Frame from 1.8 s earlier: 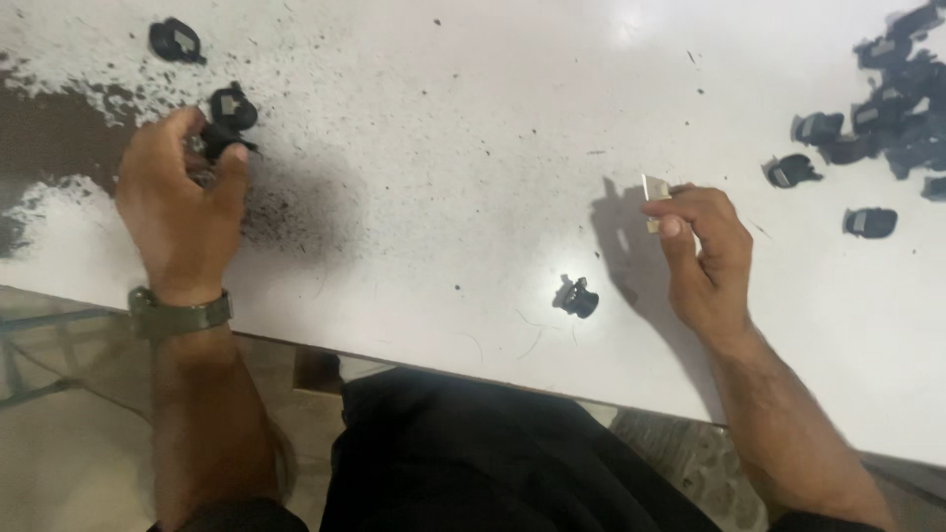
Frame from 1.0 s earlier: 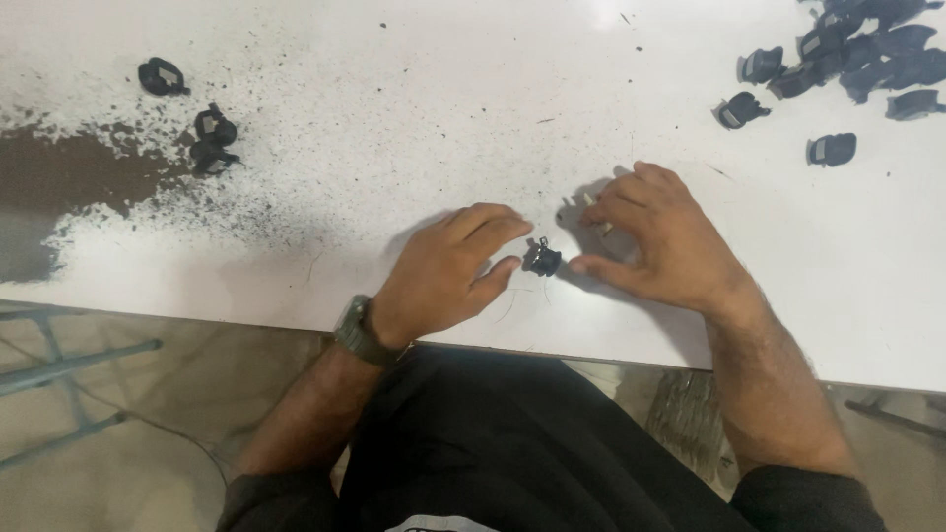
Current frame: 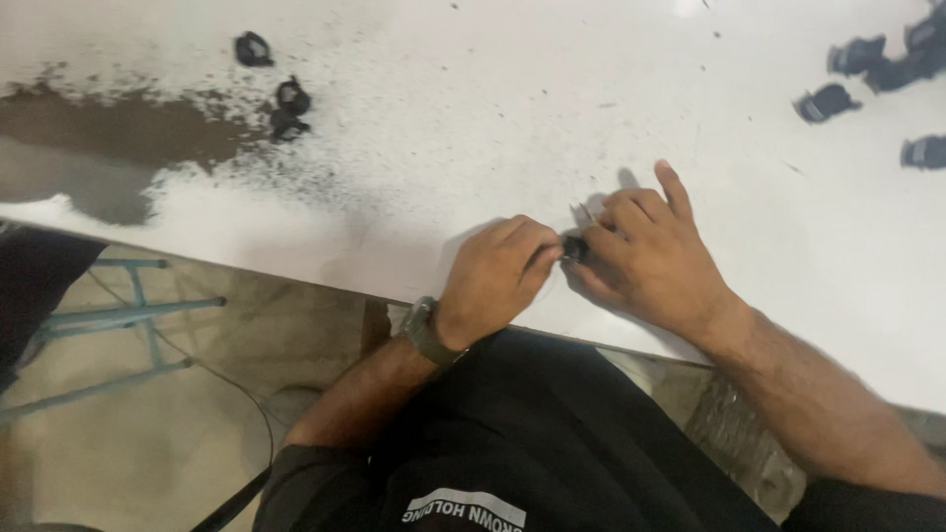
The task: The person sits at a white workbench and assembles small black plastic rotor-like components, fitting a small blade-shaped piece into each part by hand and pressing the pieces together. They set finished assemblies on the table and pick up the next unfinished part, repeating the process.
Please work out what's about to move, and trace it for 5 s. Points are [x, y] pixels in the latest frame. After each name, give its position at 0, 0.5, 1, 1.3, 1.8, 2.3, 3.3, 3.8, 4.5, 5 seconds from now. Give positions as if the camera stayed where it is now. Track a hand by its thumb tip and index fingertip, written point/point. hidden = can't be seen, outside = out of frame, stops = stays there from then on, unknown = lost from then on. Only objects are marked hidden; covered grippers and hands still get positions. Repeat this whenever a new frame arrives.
small blade with taped handle: [587, 216] hidden hidden hidden hidden [587, 243] [624, 248] [606, 279] [601, 300] [601, 299]
black plastic rotor part: [573, 247] [568, 269] [566, 269] [566, 269] [569, 265] [569, 274] [590, 240] [591, 249] [592, 260] [595, 262]
left hand: [555, 251]/[550, 248] [554, 271]/[542, 266] [544, 282]/[542, 257] [542, 279]/[544, 264] [552, 271]/[554, 262] [548, 274]/[546, 272] [575, 245]/[571, 243] [573, 253]/[571, 252] [572, 271]/[569, 265] [573, 273]/[570, 266]
right hand: [582, 269]/[590, 243] [569, 286]/[591, 269] [566, 288]/[590, 264] [565, 293]/[588, 262] [571, 288]/[586, 260] [577, 295]/[592, 268] [624, 260]/[638, 239] [598, 276]/[609, 260] [591, 297]/[600, 286] [595, 296]/[600, 286]

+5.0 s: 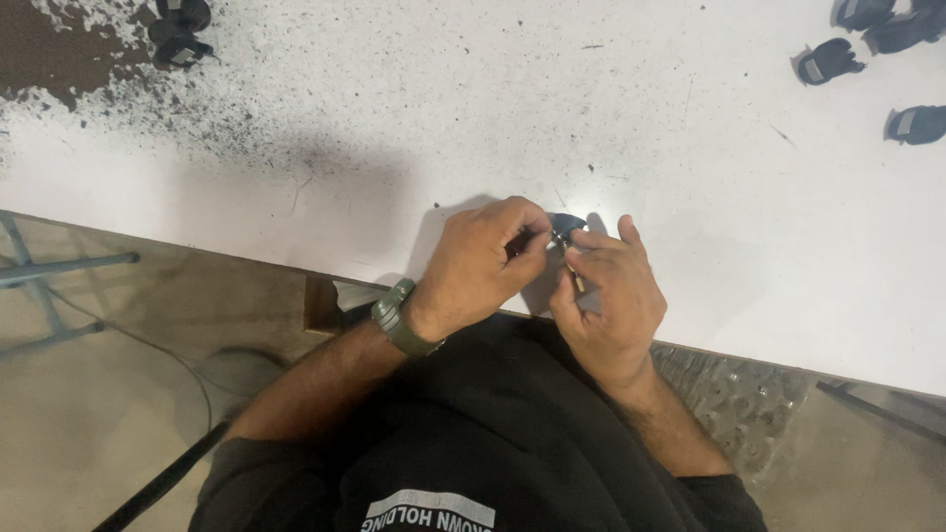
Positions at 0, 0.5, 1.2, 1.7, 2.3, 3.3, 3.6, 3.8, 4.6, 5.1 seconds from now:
small blade with taped handle: [572, 270] [756, 195] [700, 218] [591, 228] [602, 236] [577, 309] [578, 312] [577, 313] [571, 302] [595, 231]
black plastic rotor part: [566, 228] [705, 155] hidden hidden hidden hidden hidden hidden hidden hidden
black plastic rotor part: [179, 47] [179, 47] [354, 168] [555, 254] [560, 252] stops
left hand: [543, 241]/[540, 233] [465, 166]/[456, 145] [361, 176]/[351, 163] [544, 276]/[558, 234] [532, 275]/[532, 257] [539, 276]/[541, 261] [545, 281]/[545, 271] [543, 272]/[538, 262] [534, 275]/[535, 262] [549, 269]/[562, 241]
right hand: [565, 266]/[573, 257] [739, 210]/[755, 200] [694, 243]/[687, 240] [563, 279]/[574, 243] [563, 280]/[589, 258] [559, 291]/[573, 281] [556, 290]/[570, 285] [556, 291]/[568, 286] [563, 289]/[564, 284] [564, 274]/[584, 247]

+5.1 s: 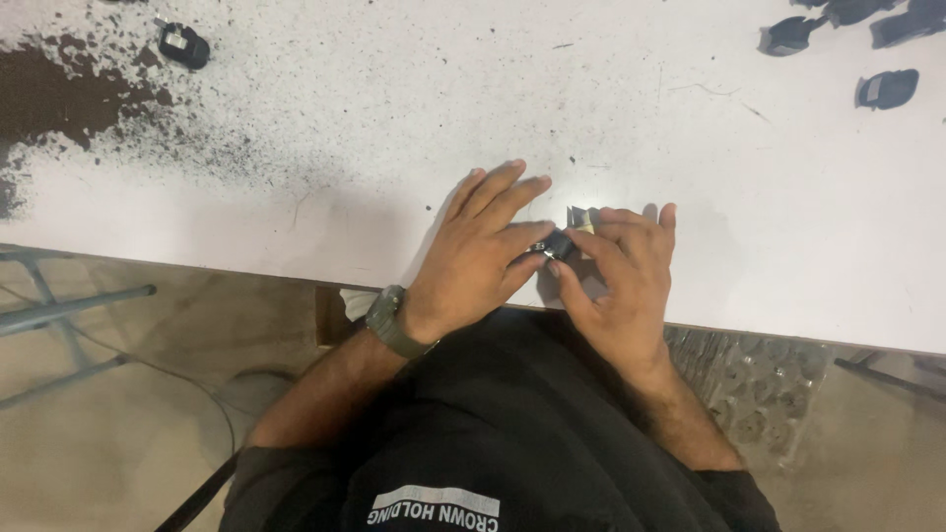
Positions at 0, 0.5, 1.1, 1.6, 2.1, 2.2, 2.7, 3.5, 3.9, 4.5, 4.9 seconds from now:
small blade with taped handle: [581, 220] [569, 234] [562, 242] [564, 241] [579, 310] [579, 311] [708, 189] [621, 222] [559, 212] [590, 226] [569, 292]
black plastic rotor part: [554, 245] [550, 260] [540, 265] [537, 265] [554, 261] [556, 262] [657, 157] hidden hidden hidden hidden
black plastic rotor part: [183, 46] [183, 46] [183, 46] [183, 46] [183, 46] [183, 46] [315, 116] [497, 213] [520, 237] [541, 247] [543, 248]
left hand: [541, 261]/[550, 232] [533, 266]/[529, 260] [527, 273]/[521, 266] [511, 266]/[502, 258] [535, 271]/[522, 265] [538, 273]/[524, 266] [492, 226]/[485, 226] [508, 227]/[490, 196] [535, 253]/[520, 225] [528, 287]/[518, 257] [527, 272]/[524, 254]
right hand: [556, 265]/[572, 236] [547, 280]/[563, 252] [532, 282]/[550, 260] [535, 283]/[552, 256] [564, 294]/[573, 286] [563, 294]/[571, 286] [694, 215]/[700, 202] [619, 262]/[611, 240] [531, 273]/[548, 226] [559, 274]/[571, 249] [554, 285]/[563, 270]

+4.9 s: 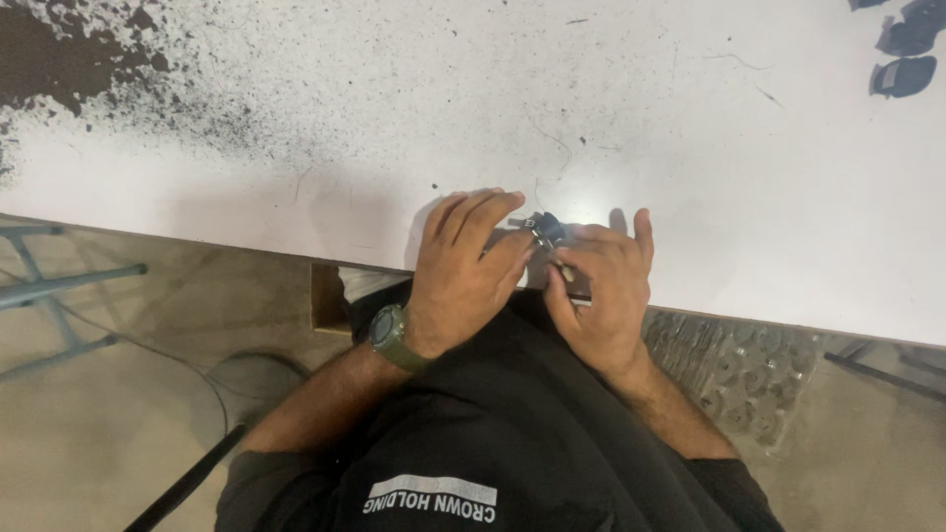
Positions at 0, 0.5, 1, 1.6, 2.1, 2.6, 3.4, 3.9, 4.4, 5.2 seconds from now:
small blade with taped handle: [569, 275] [571, 291] [574, 296] [576, 284] [571, 213] [561, 222] [573, 297] [736, 188] [681, 189] [581, 217]
black plastic rotor part: [545, 229] [546, 230] [543, 227] [544, 229] [539, 231] [533, 243] [545, 244] [680, 113] hidden hidden
black plastic rotor part: hidden hidden hidden hidden hidden hidden hidden hidden outside [550, 239]
left hand: [528, 254]/[526, 235] [530, 258]/[532, 248] [527, 250]/[523, 241] [521, 251]/[516, 244] [509, 243]/[509, 229] [511, 244]/[505, 236] [530, 261]/[515, 255] [384, 124]/[354, 90] outside [525, 258]/[528, 246]
right hand: [554, 268]/[564, 252] [549, 267]/[559, 257] [554, 273]/[562, 267] [563, 262]/[563, 253] [538, 254]/[559, 226] [535, 266]/[547, 235] [553, 271]/[561, 262] [718, 198]/[739, 185] [677, 212]/[670, 206] [546, 268]/[569, 238]

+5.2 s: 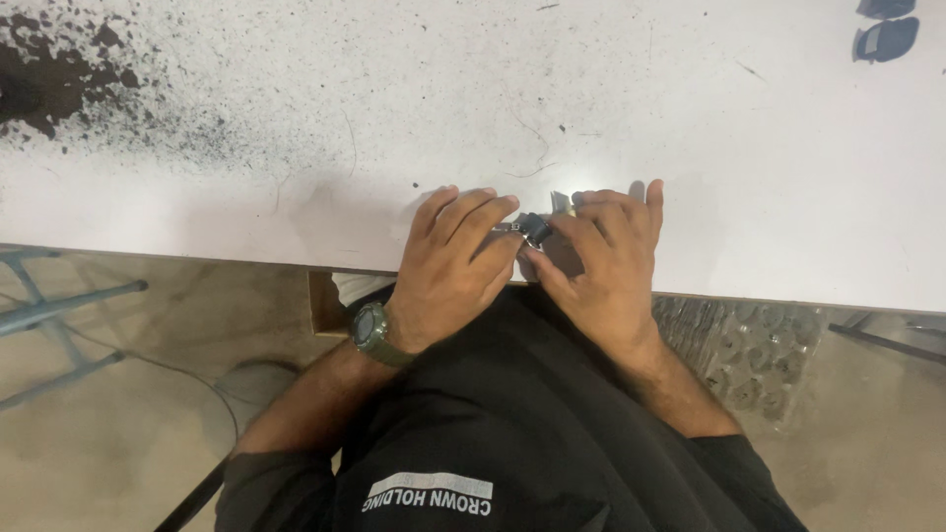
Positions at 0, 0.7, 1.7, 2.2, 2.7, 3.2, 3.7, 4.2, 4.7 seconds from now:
small blade with taped handle: [566, 204] [564, 287] [555, 284] [562, 202] [559, 213] [554, 216] [557, 283] [607, 245] [685, 163]
black plastic rotor part: [532, 229] [536, 233] [528, 230] [532, 229] [528, 235] [525, 240] [538, 238] [571, 200] hidden
left hand: [512, 249]/[514, 237] [518, 261]/[518, 251] [507, 253]/[509, 238] [504, 236]/[504, 228] [508, 253]/[504, 243] [503, 241]/[499, 232] [522, 257]/[508, 249] [515, 246]/[512, 238] [32, 74]/[6, 76]
right hand: [535, 258]/[555, 226] [540, 264]/[547, 256] [540, 261]/[536, 259] [536, 249]/[550, 222] [531, 259]/[545, 230] [527, 261]/[539, 231] [541, 273]/[553, 260] [590, 224]/[596, 213] [681, 182]/[696, 170]

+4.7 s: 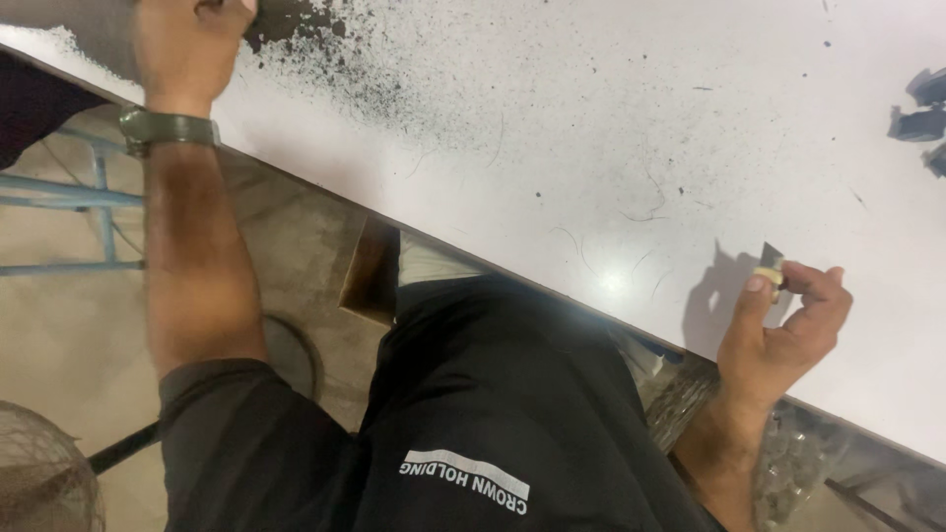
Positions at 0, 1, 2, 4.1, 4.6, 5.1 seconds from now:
small blade with taped handle: [769, 267] [649, 264] [654, 272] [764, 217] stops
black plastic rotor part: [222, 6] [626, 282] [643, 291] hidden hidden hidden
left hand: [245, 4]/outside [594, 295]/[610, 268] [606, 308]/[608, 287] unknown
right hand: [760, 284]/[778, 278] [615, 307]/[633, 276] [620, 313]/[642, 294] unknown

